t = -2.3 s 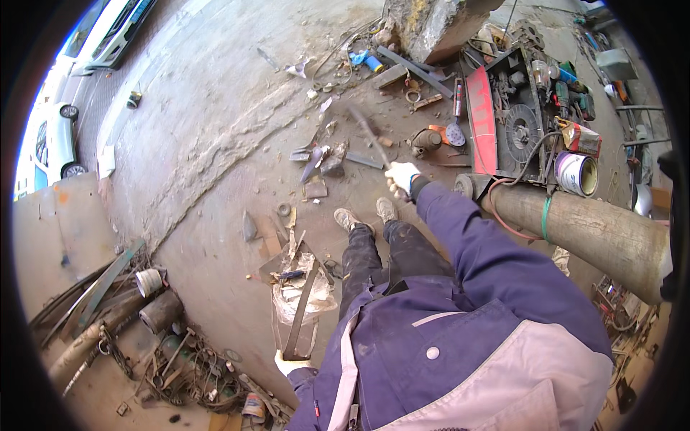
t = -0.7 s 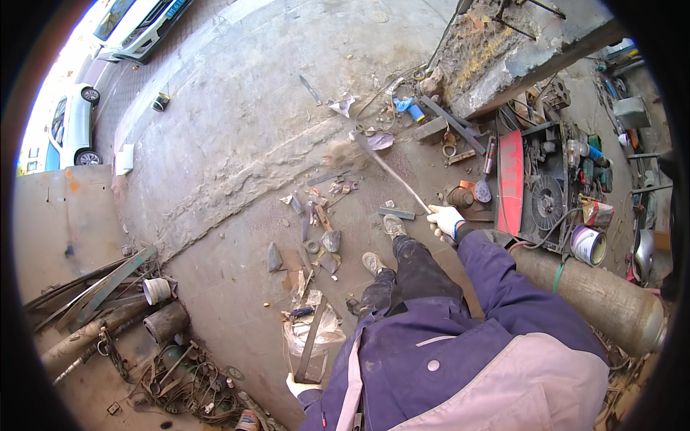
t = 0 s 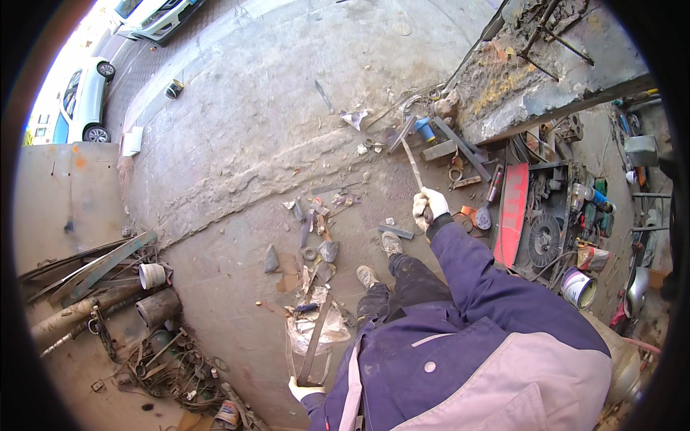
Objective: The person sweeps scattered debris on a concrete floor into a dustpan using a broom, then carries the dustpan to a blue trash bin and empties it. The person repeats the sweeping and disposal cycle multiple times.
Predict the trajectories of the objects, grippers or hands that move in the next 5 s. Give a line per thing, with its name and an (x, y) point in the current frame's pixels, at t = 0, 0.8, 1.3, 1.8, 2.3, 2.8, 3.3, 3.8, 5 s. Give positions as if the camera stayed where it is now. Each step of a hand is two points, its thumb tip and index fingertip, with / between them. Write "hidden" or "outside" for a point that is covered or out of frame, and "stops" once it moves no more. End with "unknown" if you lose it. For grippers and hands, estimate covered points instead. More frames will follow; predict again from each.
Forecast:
long-handled broom: (413, 164) (427, 129) (426, 100) (424, 99) (413, 79) (418, 98) (423, 133) (420, 141) (357, 215)
long-handled metal dustpan: (315, 332) (290, 256) (256, 177) (258, 169) (266, 187) (278, 213) (315, 240) (321, 272) (300, 337)
left hand: (290, 378)/(296, 370) (259, 285)/(267, 284) (223, 205)/(233, 204) (223, 190)/(232, 192) (227, 213)/(236, 215) (243, 241)/(252, 242) (273, 292)/(284, 291) (285, 314)/(294, 313) (281, 368)/(288, 365)
right hand: (423, 187)/(425, 196) (436, 168)/(441, 167) (434, 131)/(437, 134) (432, 131)/(437, 133) (426, 108)/(430, 107) (458, 126)/(454, 126) (449, 164)/(447, 166) (439, 171)/(438, 168) (374, 247)/(376, 248)

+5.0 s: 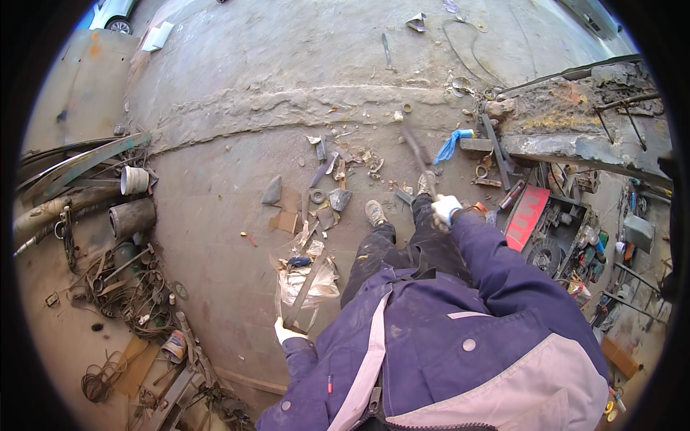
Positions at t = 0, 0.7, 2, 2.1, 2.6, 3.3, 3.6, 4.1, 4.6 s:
long-handled broom: (423, 167) (412, 150) (375, 163) (414, 115) (480, 85) (474, 77) (440, 81) (419, 77) (386, 96)
long-handled metal dustpan: (306, 283) (310, 291) (334, 288) (336, 286) (346, 276) (349, 253) (348, 261) (348, 270) (339, 296)
pile of scrap debris: (330, 192) (330, 192) (343, 185) (325, 194) stops
left hand: (276, 317)/(284, 315) (281, 329)/(290, 326) (305, 335)/(315, 332) (308, 333)/(317, 329) (312, 327)/(321, 322) (314, 311)/(319, 308) (315, 313)/(324, 311) (320, 328)/(328, 325) (325, 353)/(332, 349)
right hand: (431, 205)/(430, 207) (422, 180)/(422, 174) (422, 185)/(413, 179) (459, 150)/(450, 143) (485, 113)/(485, 115) (481, 109)/(481, 109) (481, 115)/(475, 111) (443, 105)/(440, 103) (415, 125)/(412, 119)

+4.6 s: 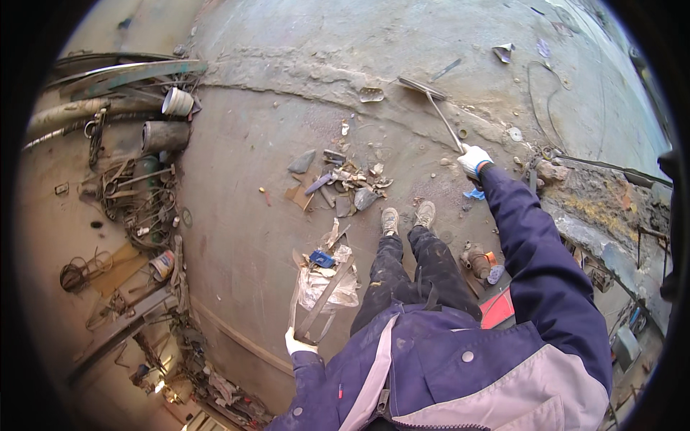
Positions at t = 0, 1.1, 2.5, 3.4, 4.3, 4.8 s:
long-handled broom: (442, 119) (303, 262) (251, 271) (220, 247) (290, 214) (273, 238)
long-handled metal dustpan: (323, 284) (289, 343) (288, 350) (228, 287) (261, 234) (261, 234)
pile of scrap debris: (351, 183) (279, 261) (338, 192) (338, 192) (338, 192) (327, 208)
left hand: (289, 328)/(297, 328) (275, 375)/(281, 371) (275, 385)/(280, 382) (216, 307)/(220, 308) (246, 241)/(247, 247) (245, 243)/(246, 248)
right hand: (458, 159)/(459, 151) (332, 292)/(334, 279) (268, 278)/(268, 283) (231, 261)/(230, 263) (296, 257)/(304, 243) (283, 278)/(288, 263)

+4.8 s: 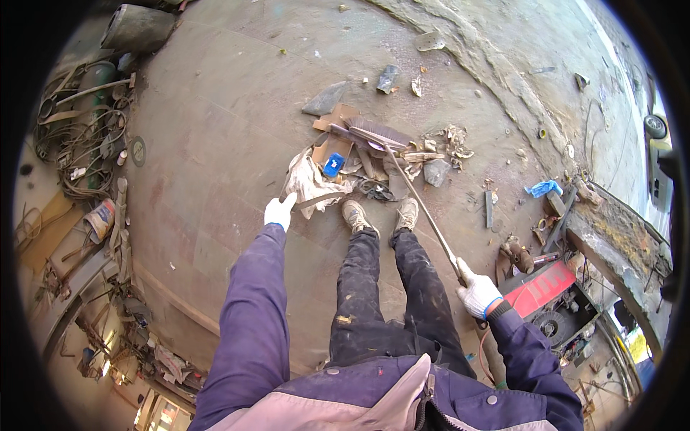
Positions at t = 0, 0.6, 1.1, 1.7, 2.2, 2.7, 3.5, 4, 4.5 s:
long-handled broom: (418, 201) (468, 190) (476, 175) (471, 175) (469, 181) (476, 180) (479, 178) (477, 179) (477, 188)
long-handled metal dustpan: (314, 181) (317, 174) (329, 165) stops
brown cardboard piece: (335, 135) (335, 135) (354, 126) (355, 160) (354, 163) (409, 144) stops
purple strip, perforated disc and stick bunch: (369, 138) (369, 138) (369, 138) (369, 138) (369, 138) (383, 131) (338, 175) (359, 155) (334, 172)
left hand: (293, 196)/(288, 204) (352, 170)/(340, 165) (356, 154)/(354, 154) (338, 180)/(334, 179) (331, 176)/(325, 173) (380, 139)/(394, 122) (351, 177)/(347, 174) (359, 161)/(353, 159) (328, 192)/(318, 184)
right hand: (464, 287)/(464, 256) (451, 281)/(455, 269) (460, 263)/(464, 255) (460, 267)/(463, 255) (457, 268)/(461, 257) (461, 267)/(466, 259) (466, 263)/(468, 254) (463, 263)/(466, 254) (462, 266)/(471, 252)

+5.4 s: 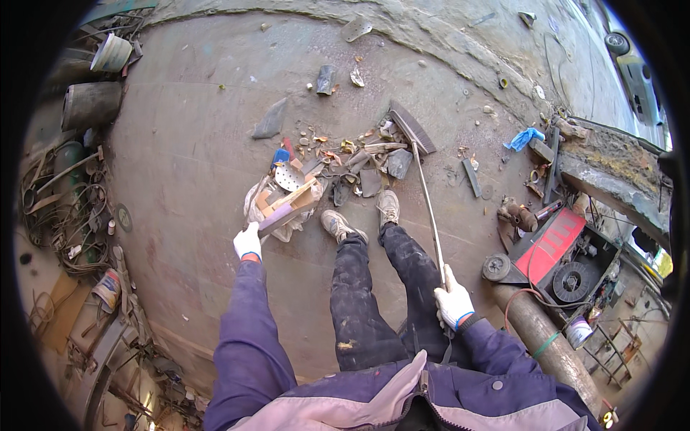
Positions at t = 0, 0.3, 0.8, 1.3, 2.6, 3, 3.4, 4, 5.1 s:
long-handled broom: (428, 203) (414, 221) (372, 259) (365, 261) (337, 296) (359, 167) (355, 239) (290, 176) (329, 235)
long-handled metal dustpan: (280, 200) (289, 202) (289, 205) (274, 215) (274, 231) (271, 232) (265, 234) (268, 228) (275, 245)
brown cardboard piece: (296, 194) (299, 213) (291, 226) hidden hidden hidden hidden hidden hidden
purple strip, perforated disc and stick bunch: (282, 203) (284, 213) (282, 230) (259, 252) (249, 272) (245, 273) (229, 278) (236, 269) (250, 279)
pile of scrap debris: (367, 159) (358, 172) (334, 189) (316, 202) (304, 216) (299, 218) (291, 216) (294, 214) (292, 227)
left hand: (255, 221)/(254, 227) (279, 233)/(270, 235) (278, 222)/(272, 225) (266, 235)/(263, 240) (266, 244)/(264, 251) (264, 247)/(263, 254) (260, 246)/(263, 250) (263, 243)/(265, 249) (265, 259)/(270, 268)
right hand: (440, 292)/(448, 267) (431, 311)/(438, 282) (412, 346)/(411, 318) (421, 363)/(425, 332) (403, 372)/(400, 339) (427, 254)/(419, 216) (415, 302)/(410, 274) (367, 215)/(360, 194) (416, 290)/(404, 263)

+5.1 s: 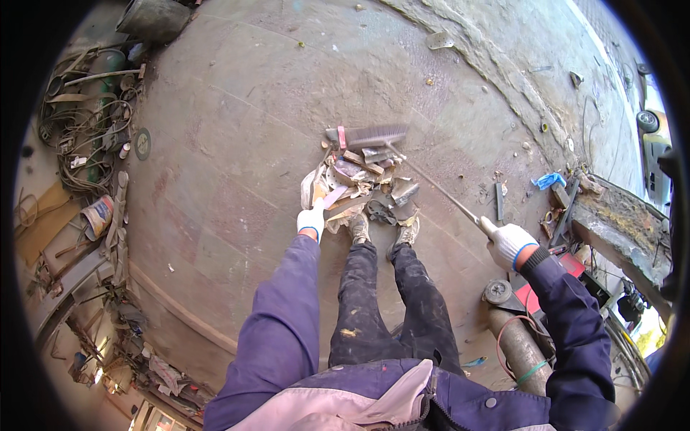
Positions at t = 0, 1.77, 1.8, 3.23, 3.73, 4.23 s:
long-handled broom: (426, 178) (390, 292) (391, 298) hidden hidden hidden
long-handled metal dustpan: (334, 190) (291, 205) (285, 205) hidden hidden hidden
purple strip, perforated disc and stick bunch: (333, 196) (280, 232) (275, 233) hidden hidden hidden
pile of scrap debris: (367, 172) (311, 166) (307, 163) outside hidden hidden
left hand: (321, 199)/(317, 214) (267, 251)/(272, 258) (260, 254)/(266, 261) unknown
right hand: (496, 242)/(487, 218) (473, 389)/(468, 353) (481, 396)/(476, 359) unknown

